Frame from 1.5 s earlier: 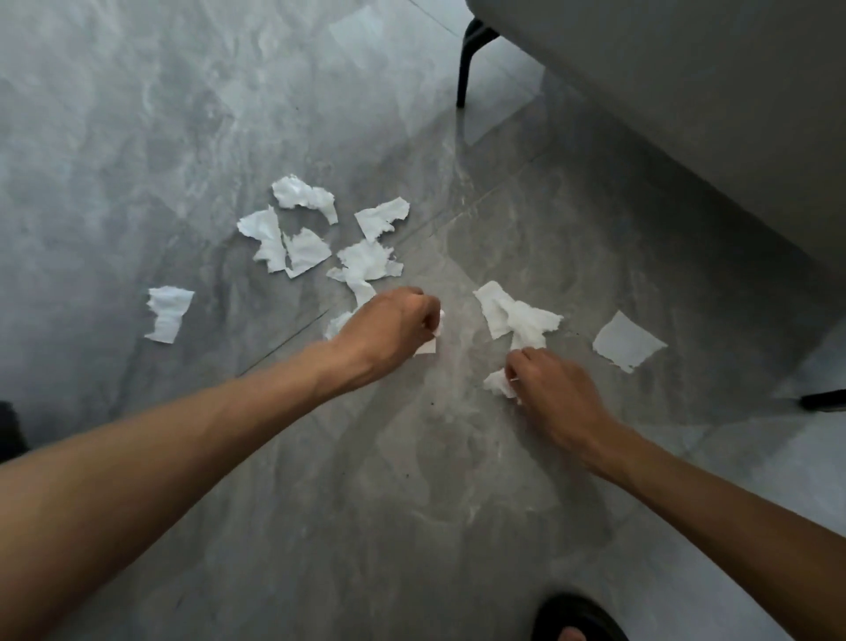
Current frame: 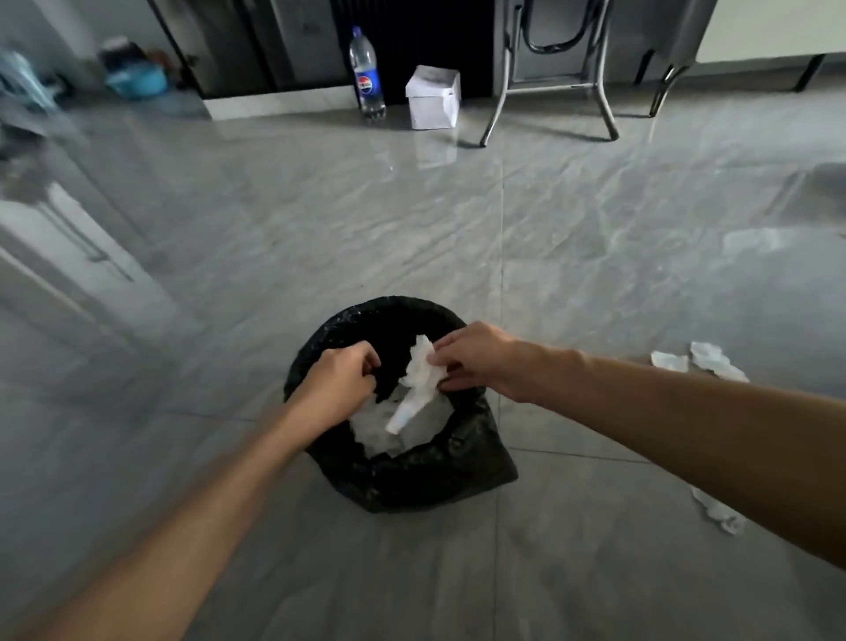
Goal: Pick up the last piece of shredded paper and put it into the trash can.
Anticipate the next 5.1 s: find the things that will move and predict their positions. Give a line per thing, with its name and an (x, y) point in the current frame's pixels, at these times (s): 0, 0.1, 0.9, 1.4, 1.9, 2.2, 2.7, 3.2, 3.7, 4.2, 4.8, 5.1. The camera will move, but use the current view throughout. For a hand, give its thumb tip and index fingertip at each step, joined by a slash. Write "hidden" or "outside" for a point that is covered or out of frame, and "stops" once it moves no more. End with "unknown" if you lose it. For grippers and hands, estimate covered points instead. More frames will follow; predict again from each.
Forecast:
narrow white paper scrap: (802, 498) (802, 498) (802, 498) (802, 498) (802, 498) (802, 498) (758, 490) (789, 502) (668, 391) (459, 345) hidden hidden
small crumpled white paper scrap: (765, 510) (765, 510) (765, 510) (765, 510) (765, 510) (748, 507) (717, 501) (688, 495) (609, 334) hidden hidden hidden
oblong white paper scrap: outside outside outside outside outside (752, 520) (702, 503) (695, 475) (620, 302) (396, 384) hidden hidden
twisted white paper scraps: (418, 381) (419, 398) hidden hidden hidden hidden hidden hidden hidden hidden hidden hidden
left hand: (366, 376)/(379, 364) (377, 361)/(393, 347) outside outside outside (756, 515)/(753, 495) (699, 504)/(695, 489) (686, 471)/(690, 478) (641, 313)/(602, 314) (387, 398)/(389, 366) (558, 343)/(561, 315) (660, 378)/(655, 356)
right hand: (432, 358)/(431, 358) (442, 360)/(445, 356) outside outside outside outside (752, 501)/(749, 499) (765, 493)/(770, 488) (655, 384)/(651, 372) (451, 343)/(445, 336) (613, 356)/(599, 351) (756, 453)/(752, 430)

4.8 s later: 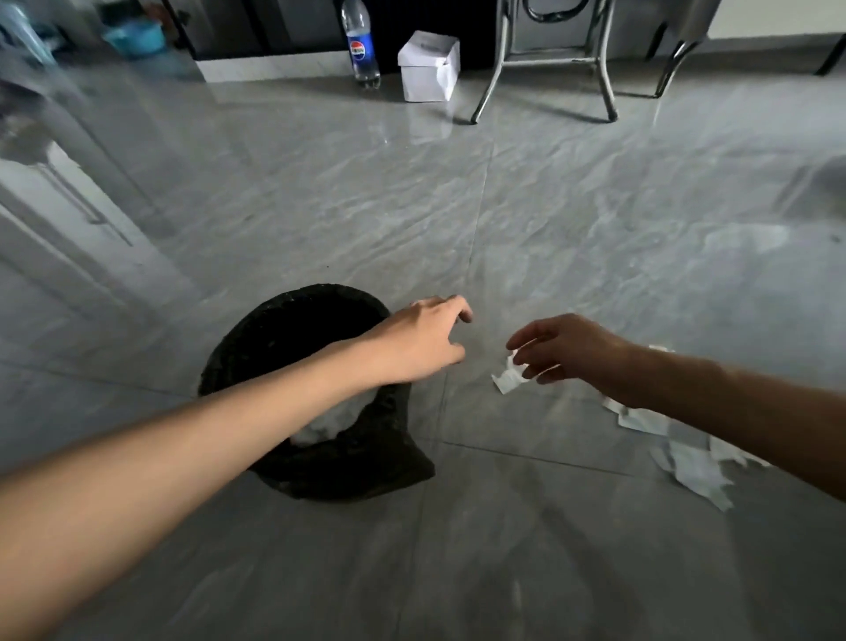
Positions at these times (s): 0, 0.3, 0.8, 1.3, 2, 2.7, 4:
small torn white paper strip: (510, 375) (510, 375) (527, 367) (576, 370) hidden hidden hidden
jagged white paper scrap: (622, 379) (622, 379) (622, 379) (622, 379) (614, 400) (383, 337) hidden
squarish torn white paper scrap: (644, 420) (644, 420) (644, 420) (644, 420) (676, 428) (487, 316) hidden
tapered white paper scrap: (735, 453) (735, 453) (715, 442) (694, 431) hidden hidden hidden
wide ragged white paper scrap: (697, 472) (697, 472) (702, 469) (695, 458) (684, 461) (492, 353) hidden
left hand: (469, 348)/(480, 318) (581, 388)/(585, 365) (535, 394)/(530, 371) (580, 375)/(581, 379) (604, 392)/(606, 393) (375, 335)/(375, 337) (572, 374)/(568, 369)
right hand: (533, 363)/(521, 357) (687, 468)/(689, 443) (714, 461)/(712, 455) (706, 443)/(698, 420) (690, 441)/(690, 436) (494, 340)/(493, 336) (680, 382)/(686, 358)

